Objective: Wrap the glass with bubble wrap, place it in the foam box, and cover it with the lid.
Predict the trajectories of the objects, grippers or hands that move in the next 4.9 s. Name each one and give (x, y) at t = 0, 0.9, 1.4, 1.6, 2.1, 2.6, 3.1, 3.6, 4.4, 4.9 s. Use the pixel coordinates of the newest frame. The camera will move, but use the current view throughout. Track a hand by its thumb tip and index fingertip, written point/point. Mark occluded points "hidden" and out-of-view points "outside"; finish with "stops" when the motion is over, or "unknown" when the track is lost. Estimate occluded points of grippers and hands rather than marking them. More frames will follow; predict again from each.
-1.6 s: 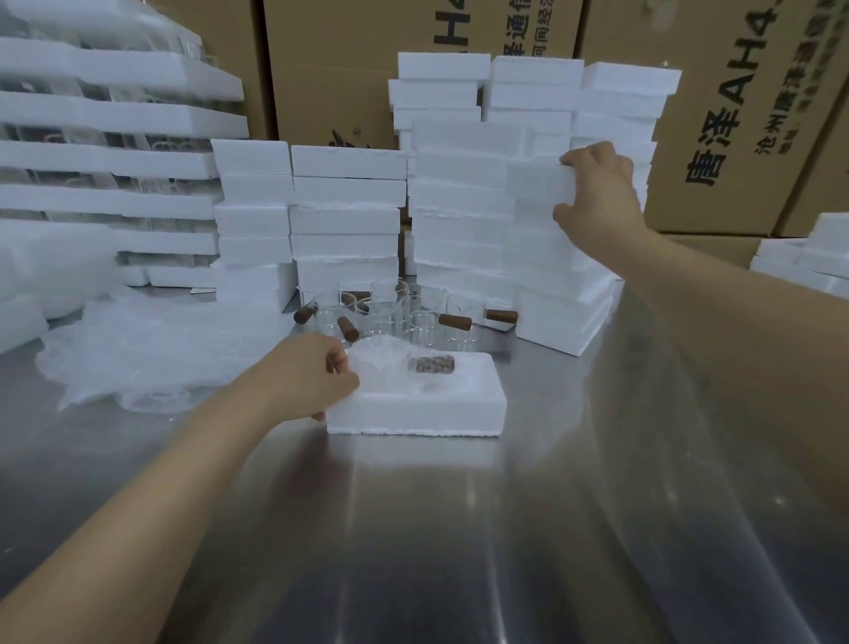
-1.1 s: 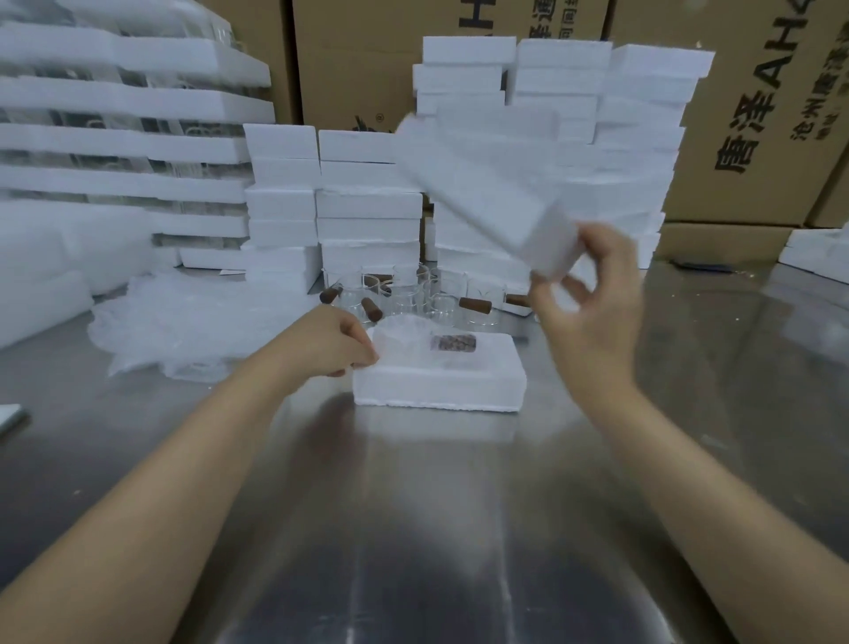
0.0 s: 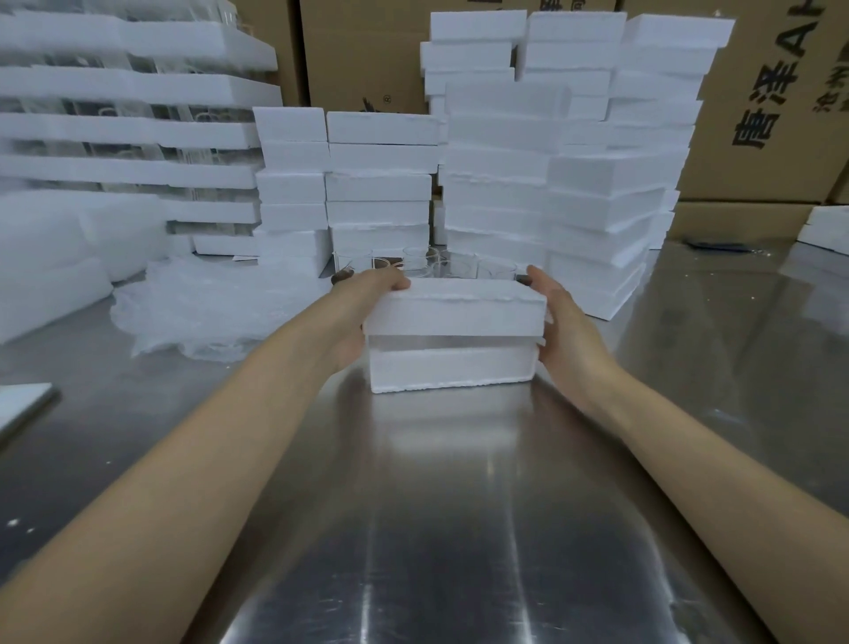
white foam box base: (452, 364) (451, 363) (452, 364) (501, 369) (608, 371) (652, 368) (700, 348) (660, 341) (667, 323) (667, 323)
white foam lid: (455, 308) (453, 309) (453, 310) (501, 314) (581, 320) (634, 318) (690, 304) (689, 294) (675, 285) (675, 285)
white foam box base: (605, 173) (605, 173) (605, 173) (605, 173) (605, 173) (605, 173) (605, 173) (605, 173) (605, 173) (479, 217)
left hand: (409, 283)/(402, 283) (404, 288)/(387, 264) (400, 291)/(386, 269) (443, 305)/(446, 295) (448, 290)/(509, 327) (442, 293)/(480, 321) (442, 298)/(488, 328) (440, 299)/(490, 331) (422, 325)/(444, 319) (383, 304)/(401, 289)
right hand: (536, 280)/(521, 264) (527, 300)/(508, 292) (500, 307)/(508, 294) (541, 293)/(548, 292) (475, 334)/(487, 308) (538, 358)/(549, 302) (626, 339)/(634, 285) (641, 317)/(654, 281) (571, 188)/(594, 142) (466, 312)/(461, 281)

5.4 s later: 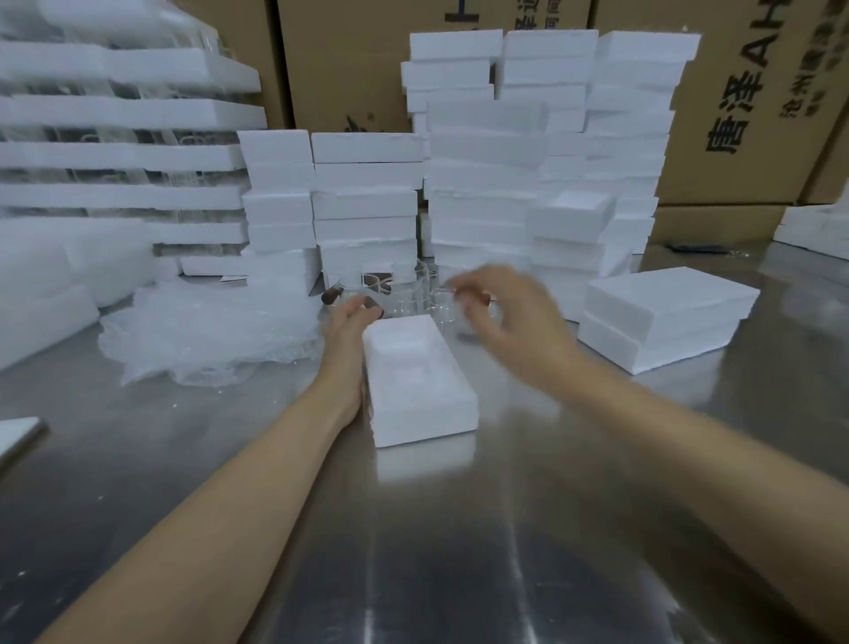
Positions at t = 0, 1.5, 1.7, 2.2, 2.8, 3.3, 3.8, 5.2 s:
glass cup with wooden handle: (446, 305) (447, 301) (445, 304) (470, 242) (445, 285) (470, 267) (475, 285) (501, 290)
clear bubble wrap bag: hidden hidden hidden hidden hidden hidden (256, 317) (379, 312)
left hand: (382, 308)/(375, 296) (370, 314)/(380, 305) (373, 317)/(380, 307) (369, 340)/(383, 301) (454, 278)/(424, 246) (404, 264)/(429, 258) (271, 310)/(266, 321) (380, 317)/(390, 259)
right hand: (465, 293)/(444, 278) (486, 293)/(485, 284) (470, 301)/(474, 291) (506, 253)/(499, 262) (497, 279)/(484, 294) (449, 291)/(490, 227) (456, 303)/(492, 249) (504, 261)/(497, 271)

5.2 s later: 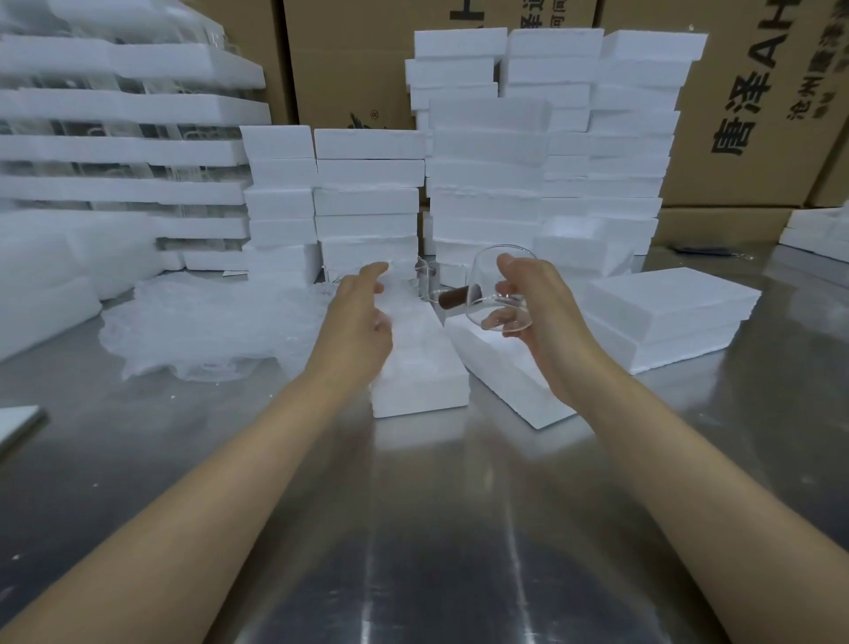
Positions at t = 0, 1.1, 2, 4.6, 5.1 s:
glass cup with wooden handle: (500, 288) (495, 295) (466, 288) hidden (462, 271)
clear bubble wrap bag: (378, 308) (393, 288) (400, 295) (508, 285) (492, 294)
left hand: (379, 313)/(390, 255) (432, 323)/(417, 302) (475, 298)/(461, 250) (540, 334)/(551, 286) (463, 267)/(469, 267)
right hand: (502, 257)/(496, 269) (502, 264)/(484, 279) (498, 249)/(485, 295) unknown

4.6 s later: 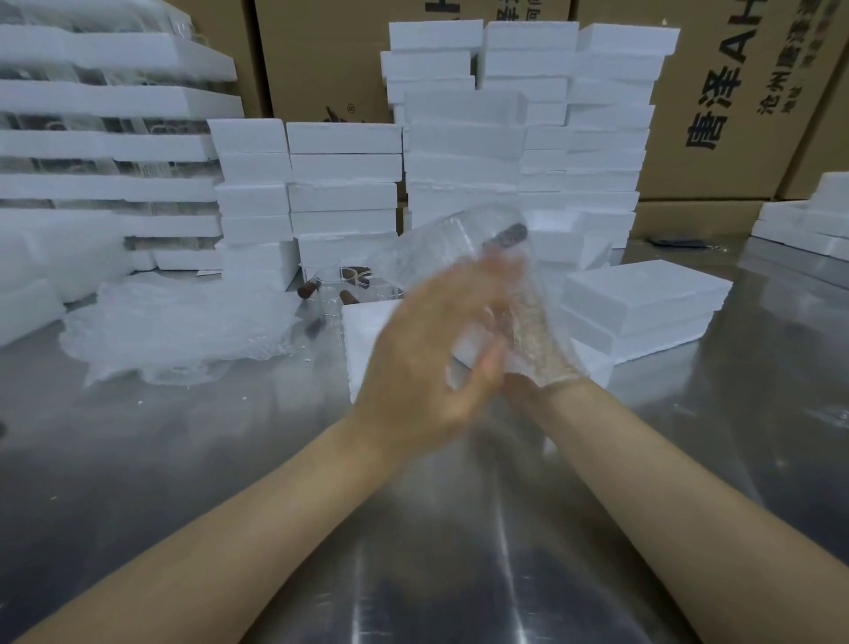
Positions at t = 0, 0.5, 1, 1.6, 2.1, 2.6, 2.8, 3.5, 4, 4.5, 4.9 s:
glass cup with wooden handle: hidden (434, 266) (399, 274) (304, 261) (463, 282) (466, 300) (449, 299) (452, 301) (410, 307) (417, 300) (437, 316)
clear bubble wrap bag: (478, 279) (465, 289) (432, 284) (320, 251) (463, 289) (470, 300) (452, 295) (455, 291) (410, 301) (417, 292) (437, 305)
left hand: (511, 328)/(521, 280) (434, 262)/(441, 261) (393, 303)/(396, 255) (306, 302)/(307, 267) (454, 343)/(453, 313) (493, 316)/(447, 248) (451, 305)/(434, 245) (467, 324)/(471, 279) (390, 307)/(407, 300) (390, 290)/(405, 319) (437, 300)/(434, 280)

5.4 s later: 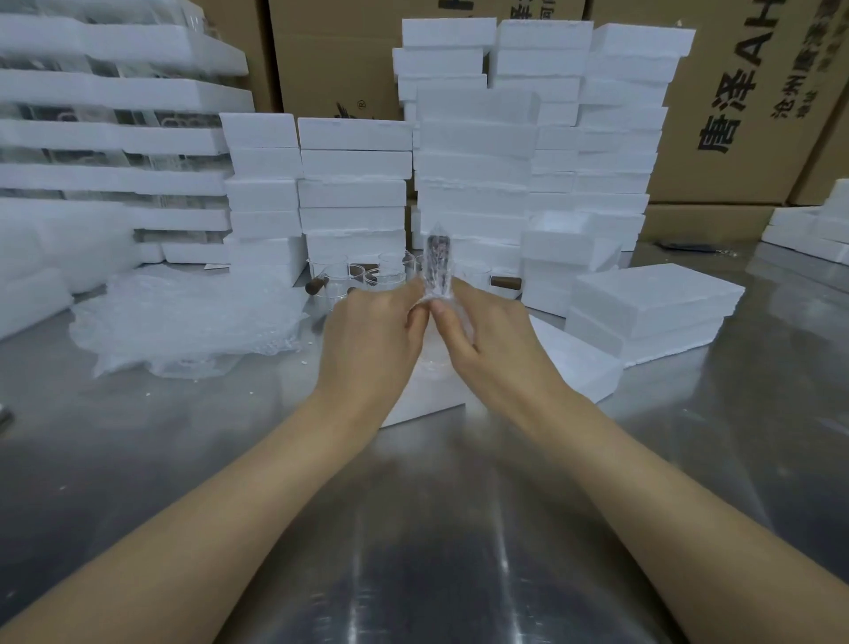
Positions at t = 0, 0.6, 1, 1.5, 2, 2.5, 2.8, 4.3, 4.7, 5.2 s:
white foam box base: (405, 372) (405, 372) (405, 372) (405, 372) (405, 372) (405, 372) (405, 372) (349, 386) (346, 393) (371, 373)
glass cup with wooden handle: (431, 316) (461, 299) (423, 294) (406, 298) (428, 313) (444, 302) (443, 310) (325, 333) (317, 350) (337, 343)
clear bubble wrap bag: (432, 305) (462, 294) (425, 290) (412, 298) (431, 316) (444, 306) (444, 314) (333, 336) (325, 353) (345, 344)
left hand: (414, 298)/(416, 304) (454, 295)/(428, 258) (388, 282)/(412, 276) (389, 285)/(416, 282) (425, 275)/(396, 209) (426, 274)/(437, 270) (411, 294)/(424, 296) (300, 324)/(300, 324) (280, 336)/(284, 338) (381, 290)/(352, 297)
right hand: (433, 297)/(433, 311) (474, 286)/(505, 312) (419, 299)/(446, 294) (410, 352)/(418, 275) (436, 272)/(416, 248) (463, 280)/(454, 247) (462, 296)/(434, 265) (444, 378)/(413, 391) (448, 381)/(417, 394) (441, 369)/(435, 364)

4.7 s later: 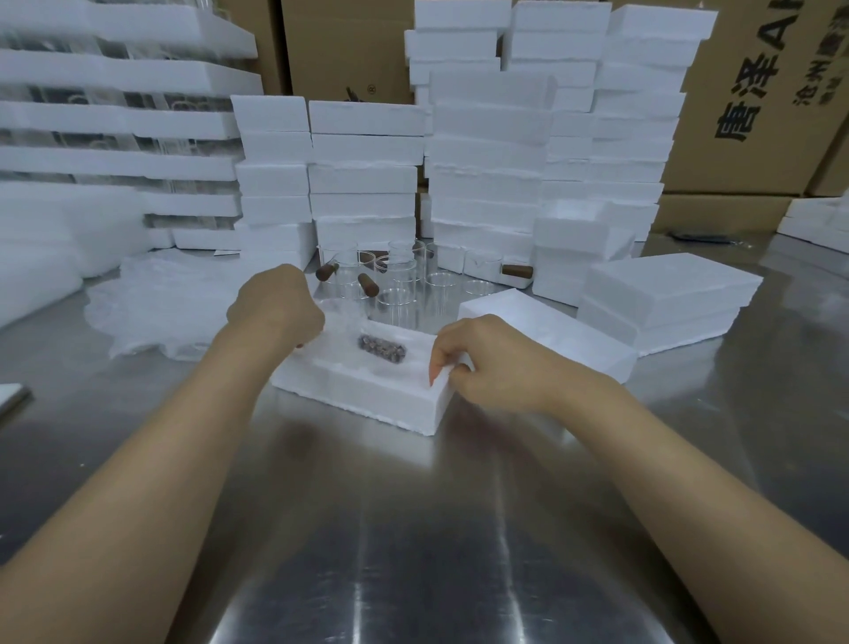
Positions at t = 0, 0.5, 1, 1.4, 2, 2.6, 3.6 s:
white foam box base: (365, 374) (391, 355) (415, 347) (427, 345) (427, 345) (427, 345) (451, 358)
white foam lid: (548, 340) (548, 340) (560, 355) (543, 316) (532, 223) (501, 260) (446, 305)
glass cup with wooden handle: (334, 332) (358, 323) (377, 320) (393, 318) (393, 318) (393, 318) hidden
clear bubble wrap bag: (342, 335) (366, 324) (387, 320) (399, 318) (399, 318) (399, 318) hidden
left hand: (293, 320)/(297, 323) (395, 276)/(366, 282) (407, 308)/(398, 287) (363, 255)/(361, 241) (421, 290)/(405, 293) (440, 326)/(388, 254) (414, 328)/(380, 271)
right hand: (461, 367)/(430, 380) (454, 356)/(448, 350) (499, 324)/(497, 301) (519, 292)/(504, 257) (540, 240)/(644, 171) (510, 278)/(554, 260) (510, 289)/(500, 268)

